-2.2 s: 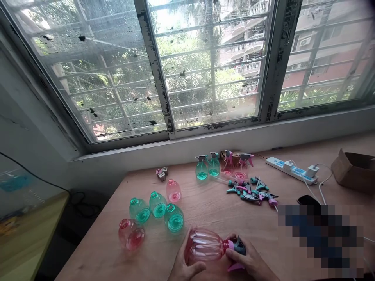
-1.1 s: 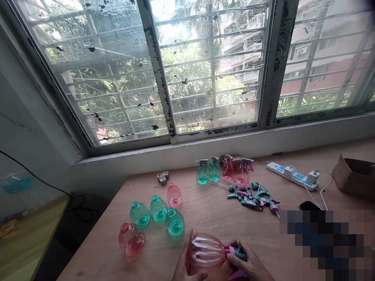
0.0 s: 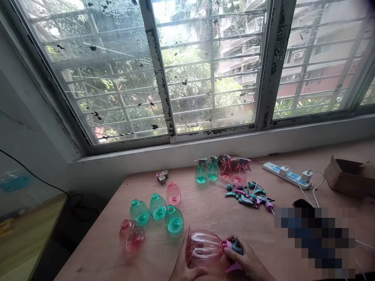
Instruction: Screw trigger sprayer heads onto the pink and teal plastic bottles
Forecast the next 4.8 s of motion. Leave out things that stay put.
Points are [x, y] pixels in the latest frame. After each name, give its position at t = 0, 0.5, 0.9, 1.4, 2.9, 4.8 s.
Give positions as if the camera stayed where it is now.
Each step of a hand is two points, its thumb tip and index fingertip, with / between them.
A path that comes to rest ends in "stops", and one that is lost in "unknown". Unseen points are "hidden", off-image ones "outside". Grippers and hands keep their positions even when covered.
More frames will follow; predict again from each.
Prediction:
left hand: [204, 274]/[191, 227] [201, 271]/[193, 228] [201, 270]/[193, 228] [202, 270]/[193, 228] [197, 269]/[196, 230] [205, 276]/[195, 237]

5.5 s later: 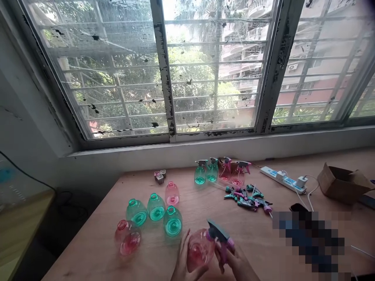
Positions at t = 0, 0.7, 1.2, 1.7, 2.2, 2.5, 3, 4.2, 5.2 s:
pink plastic bottle: [201, 248] [202, 207] [210, 185] stops
pink and grey trigger sprayer head: [220, 236] [206, 193] [212, 173] stops
teal plastic bottle: [172, 221] [172, 221] [172, 221] [172, 221] [174, 222] [174, 221] [196, 220] [210, 247] [217, 248]
teal and grey trigger sprayer head: [229, 193] [229, 193] [229, 193] [229, 193] [220, 198] [225, 212] [240, 243] [242, 241] [251, 242]
left hand: [205, 268]/[193, 233] [201, 259]/[193, 235] [196, 251]/[192, 235] [181, 240]/[163, 234] [183, 235]/[162, 226] [181, 229]/[162, 220] [200, 233]/[185, 218] [202, 247]/[196, 230] [218, 272]/[202, 229]
right hand: [220, 245]/[211, 244] [208, 210]/[209, 198] [210, 192]/[214, 183] [220, 200]/[225, 192] [214, 202]/[219, 195] [221, 213]/[225, 211] [234, 247]/[234, 241] [241, 242]/[233, 240] [238, 250]/[238, 248]

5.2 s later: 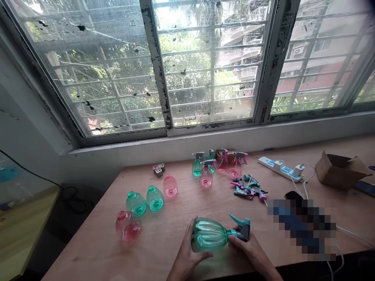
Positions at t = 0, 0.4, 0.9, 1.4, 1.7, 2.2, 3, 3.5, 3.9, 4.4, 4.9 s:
teal plastic bottle: [210, 234] [202, 232] [196, 227] [197, 228] [199, 227] [198, 231] [199, 227] stops
teal and grey trigger sprayer head: [241, 229] [232, 226] [225, 225] [228, 229] [229, 225] stops
left hand: [211, 255]/[198, 217] [202, 240]/[190, 218] [191, 231]/[189, 217] [192, 234]/[185, 218] [196, 236]/[189, 219] [195, 235]/[187, 220] [201, 245]/[186, 217] [199, 242]/[188, 218] [200, 244]/[189, 217] [200, 243]/[188, 217] [198, 241]/[188, 217]
right hand: [230, 236]/[231, 234] [221, 231]/[224, 231] [214, 229]/[217, 229] [215, 232]/[216, 228] [217, 228]/[218, 228] stops

